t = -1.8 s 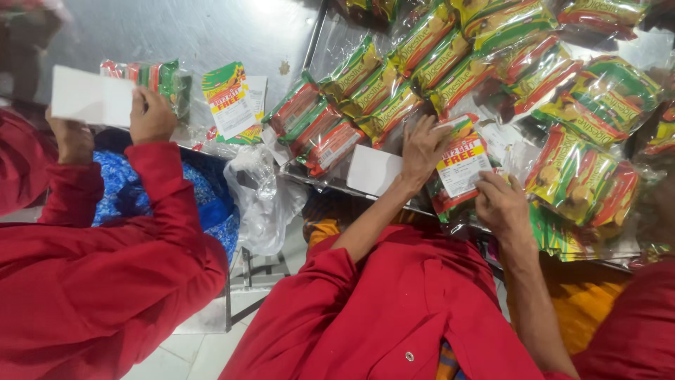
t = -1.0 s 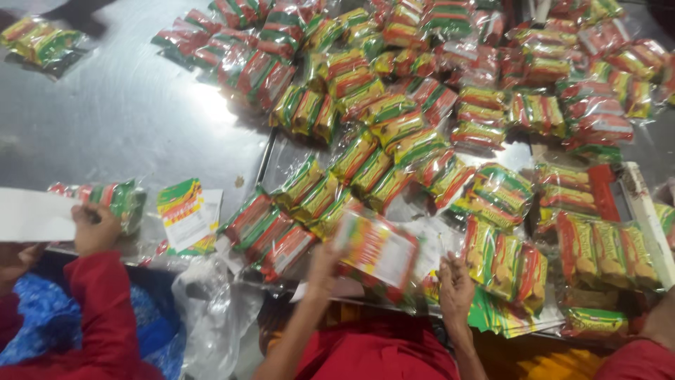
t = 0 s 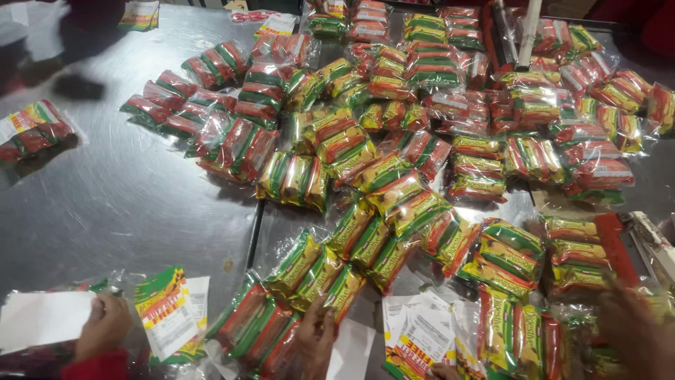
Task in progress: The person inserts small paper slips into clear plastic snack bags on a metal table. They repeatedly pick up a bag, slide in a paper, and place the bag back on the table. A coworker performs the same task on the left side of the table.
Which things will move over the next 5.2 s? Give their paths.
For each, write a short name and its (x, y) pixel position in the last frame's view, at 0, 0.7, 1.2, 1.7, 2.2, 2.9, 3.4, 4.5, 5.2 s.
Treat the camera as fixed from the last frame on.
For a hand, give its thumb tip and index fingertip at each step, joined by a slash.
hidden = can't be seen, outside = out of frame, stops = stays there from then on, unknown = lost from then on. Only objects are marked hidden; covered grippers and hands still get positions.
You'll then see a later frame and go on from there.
clear bag of red snack packs: hidden hidden hidden hidden hidden hidden hidden (377, 373) (360, 333)
left hand: (331, 315)/(324, 298) (316, 308)/(314, 294) (321, 315)/(320, 301) (329, 319)/(328, 305) (305, 306)/(304, 292) (333, 327)/(332, 314) (335, 340)/(336, 329) outside/(352, 374) (370, 360)/(369, 333)
right hand: (432, 355)/(435, 344) (422, 361)/(424, 355) (428, 362)/(428, 357) (427, 372)/(427, 362) (426, 368)/(427, 361) (427, 369)/(428, 360) (426, 375)/(425, 368) outside (442, 335)/(449, 337)

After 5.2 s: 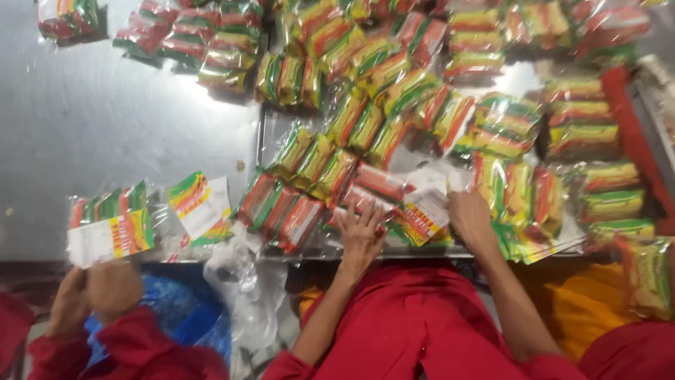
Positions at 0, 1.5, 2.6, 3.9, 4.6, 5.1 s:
clear bag of red snack packs: (369, 201) (365, 201) (365, 201) (365, 201) (383, 192) hidden
colorful promotional paper slip: (424, 209) (414, 185) (406, 212) (372, 202) (383, 188) hidden
white backing paper: hidden hidden hidden (282, 220) (367, 223) (353, 202)
left hand: (384, 232)/(381, 208) (404, 230)/(407, 231) (416, 240)/(415, 236) (268, 252)/(270, 251) (340, 240)/(343, 237) (252, 296)/(253, 299)
right hand: (449, 203)/(455, 205) (423, 223)/(423, 212) (424, 237)/(424, 230) (382, 218)/(384, 209) (395, 195)/(416, 201) (323, 128)/(325, 123)

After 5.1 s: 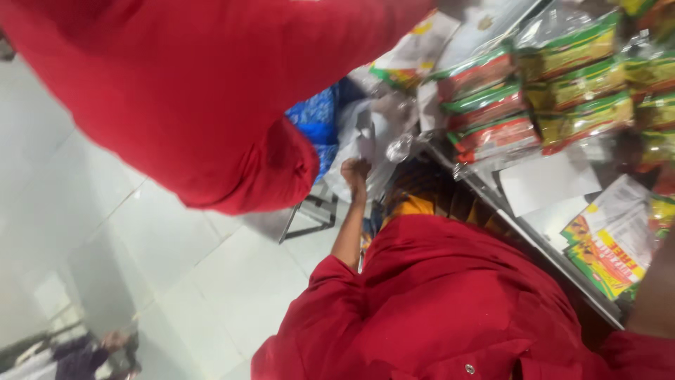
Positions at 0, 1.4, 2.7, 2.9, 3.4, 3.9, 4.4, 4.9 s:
clear bag of red snack packs: hidden outside (559, 167) stops
colorful promotional paper slip: hidden hidden (575, 239) (575, 239) (554, 236) (545, 243) (584, 253) (671, 235)
left hand: (359, 155)/(357, 157) (525, 180)/(537, 155) (525, 200)/(533, 172) (526, 201)/(535, 172) (522, 201)/(536, 172) (514, 197)/(536, 173) (540, 269)/(571, 251) (618, 269)/(623, 255)
right hand: (640, 63)/(643, 57) outside (626, 224)/(636, 224) (639, 230)/(638, 231) (589, 241)/(612, 228) (587, 251)/(591, 249) (667, 294)/(664, 297) (673, 283)/outside

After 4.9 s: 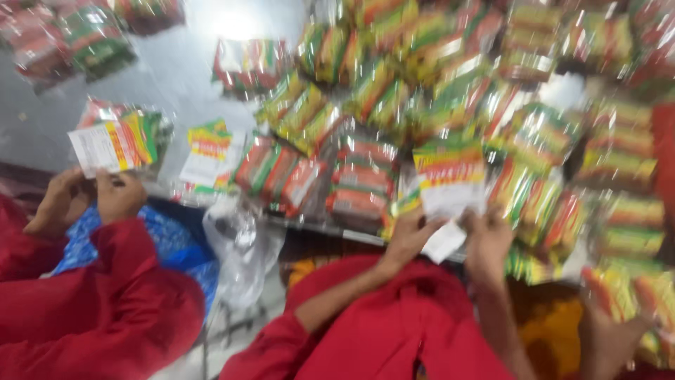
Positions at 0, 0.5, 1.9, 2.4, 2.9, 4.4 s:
colorful promotional paper slip: (451, 182) (468, 180) (573, 170) (401, 171) (396, 180) hidden
left hand: (441, 221)/(440, 210) (432, 220)/(433, 221) (388, 233)/(390, 225) (359, 220)/(358, 214) (337, 198)/(338, 187) (335, 118)/(338, 106)
right hand: (473, 209)/(478, 205) (460, 203)/(461, 203) (609, 197)/(597, 200) (400, 201)/(400, 198) (407, 207)/(407, 204) (437, 191)/(466, 162)

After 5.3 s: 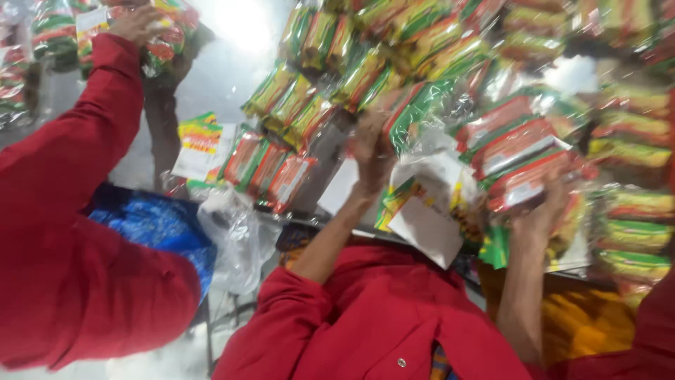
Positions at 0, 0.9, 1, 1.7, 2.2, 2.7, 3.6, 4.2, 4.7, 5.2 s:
clear bag of red snack packs: (427, 114) (350, 164) (350, 164) (350, 164) (350, 164) (350, 164) (350, 164) (356, 167) (373, 171) (253, 96)
clear bag of red snack packs: (522, 153) (436, 133) stops
colorful promotional paper slip: hidden (416, 186) (422, 186) (436, 180) (483, 154) (440, 161) (392, 162) (365, 163) (385, 168) (263, 84)
white backing paper: (426, 230) (431, 225) (435, 222) (440, 218) (439, 231) (439, 231) hidden hidden hidden hidden
white backing paper: hidden hidden hidden hidden hidden hidden (437, 228) (415, 228) stops
left hand: (396, 135)/(387, 118) (405, 225)/(411, 214) (408, 222)/(413, 211) (411, 213)/(416, 201) (440, 213)/(441, 200) (426, 202)/(428, 203) (409, 218)/(409, 215) (345, 150)/(340, 147) (363, 152)/(344, 152) (231, 120)/(224, 110)
right hand: (549, 171)/(554, 157) (430, 194)/(435, 189) (437, 187)/(441, 182) (457, 177)/(461, 176) (503, 173)/(506, 177) (456, 189)/(469, 180) (500, 175)/(487, 166) (397, 154)/(385, 158) (410, 173)/(417, 168) (421, 159)/(419, 153)

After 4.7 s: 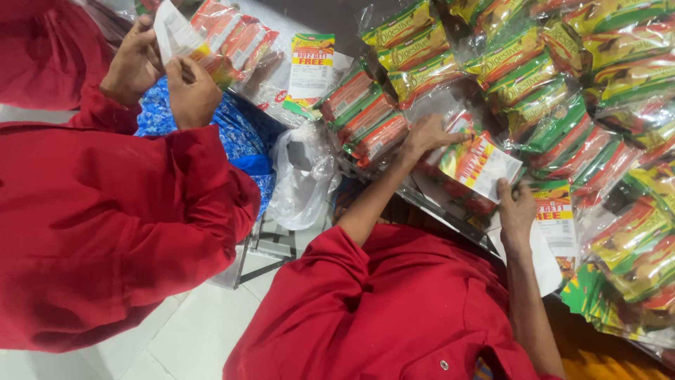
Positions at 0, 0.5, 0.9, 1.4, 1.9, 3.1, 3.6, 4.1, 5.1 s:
clear bag of red snack packs: (469, 164) (399, 38) hidden hidden hidden hidden hidden hidden hidden
clear bag of red snack packs: (582, 153) (582, 153) (582, 153) (582, 153) (582, 153) (582, 153) (582, 153) (593, 163) (578, 177)
colorful promotional paper slip: (481, 165) (410, 26) hidden hidden hidden hidden hidden hidden hidden
colorful promotional paper slip: (554, 216) (548, 216) (544, 216) (543, 202) (622, 201) (514, 208) (563, 193) (615, 178) (586, 172)
white backing paper: (536, 256) (536, 256) (536, 256) (521, 247) (495, 195) (479, 171) stops
white backing paper: hidden hidden hidden hidden hidden hidden (470, 202) (483, 207) (483, 207)
left hand: (468, 139)/(443, 132) (358, 55)/(352, 41) (447, 147)/(449, 144) (494, 274)/(520, 262) (470, 204)/(473, 185) (504, 233)/(506, 228) (432, 189)/(423, 186) (572, 151)/(567, 135) (543, 155)/(537, 126)
right hand: (506, 180)/(513, 177) (533, 172)/(531, 164) (561, 231)/(575, 223) (558, 214)/(564, 213) (595, 221)/(592, 234) (514, 232)/(518, 223) outside (650, 188)/(635, 179) (577, 179)/(573, 177)

